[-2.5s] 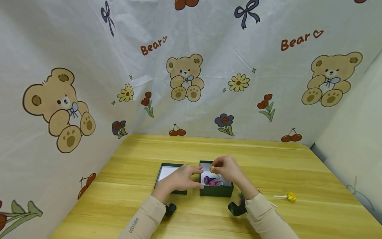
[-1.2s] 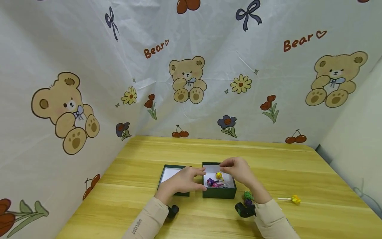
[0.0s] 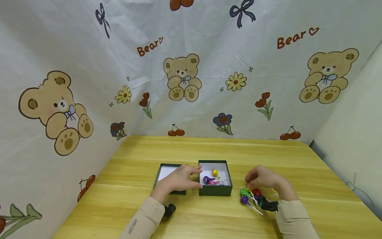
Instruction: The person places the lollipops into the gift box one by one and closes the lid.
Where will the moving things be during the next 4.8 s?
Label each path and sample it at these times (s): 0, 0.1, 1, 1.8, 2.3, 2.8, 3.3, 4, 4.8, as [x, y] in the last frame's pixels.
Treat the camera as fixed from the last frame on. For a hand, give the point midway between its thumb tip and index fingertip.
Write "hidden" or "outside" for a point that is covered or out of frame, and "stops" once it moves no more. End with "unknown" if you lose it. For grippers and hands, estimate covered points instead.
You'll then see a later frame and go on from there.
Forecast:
yellow and pink lollipop: [249, 188] [249, 188] [248, 186] [247, 184] [244, 174] [240, 164] [227, 162] [219, 166] [219, 169]
right hand: [250, 187] [250, 187] [250, 188] [250, 185] [247, 175] [242, 164] [229, 161] [222, 167] [221, 168]

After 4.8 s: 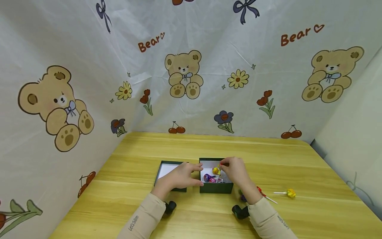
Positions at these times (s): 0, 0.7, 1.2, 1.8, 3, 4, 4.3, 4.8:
green lollipop: [244, 191] [244, 191] [244, 191] [243, 190] [239, 189] [231, 168] [223, 161] [212, 166]
right hand: [222, 166] [226, 164] [239, 173] [244, 190] [241, 191] [232, 167] [225, 161] [214, 165]

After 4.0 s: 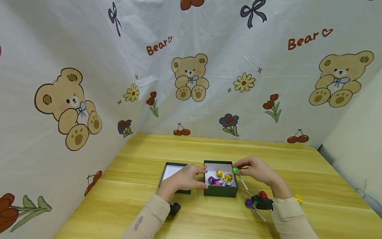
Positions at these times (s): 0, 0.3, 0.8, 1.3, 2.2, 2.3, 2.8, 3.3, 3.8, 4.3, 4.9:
green lollipop: [236, 171] [228, 164] [217, 169] [212, 172] [208, 174] stops
right hand: [237, 170] [230, 164] [219, 168] [215, 171] [229, 167] [233, 168] [241, 183] [245, 202] [249, 203] [250, 203] [249, 198]

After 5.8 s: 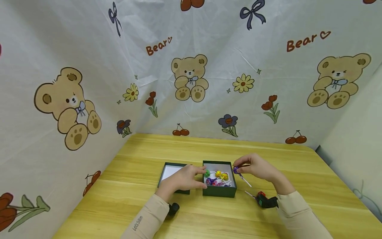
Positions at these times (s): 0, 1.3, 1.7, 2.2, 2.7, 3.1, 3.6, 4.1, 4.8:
purple lollipop: [236, 170] [216, 167] [215, 169] [213, 171] [213, 176] stops
right hand: [238, 170] [218, 166] [217, 169] [215, 171] [217, 171] [231, 168] [251, 184] [259, 195] [260, 195]

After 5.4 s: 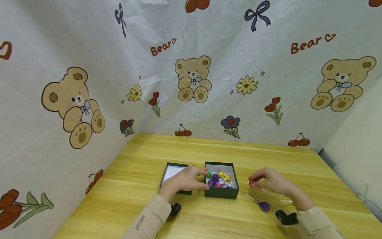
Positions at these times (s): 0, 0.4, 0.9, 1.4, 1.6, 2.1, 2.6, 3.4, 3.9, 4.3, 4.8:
red lollipop: [252, 183] [241, 174] [225, 170] [216, 176] [215, 177] [216, 181] hidden hidden hidden hidden hidden
right hand: [252, 184] [242, 176] [225, 172] [216, 178] [216, 179] [217, 182] [228, 174] [253, 188] [261, 203] [262, 206] [263, 205]

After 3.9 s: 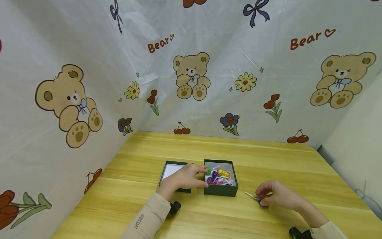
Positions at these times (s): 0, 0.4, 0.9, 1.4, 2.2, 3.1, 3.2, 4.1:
dark purple lollipop: [263, 202] [263, 202] [263, 199] [256, 184] [233, 171] [226, 178] [227, 179] [227, 183]
right hand: [260, 200] [261, 204] [263, 202] [256, 186] [234, 172] [226, 179] [227, 178] [237, 178]

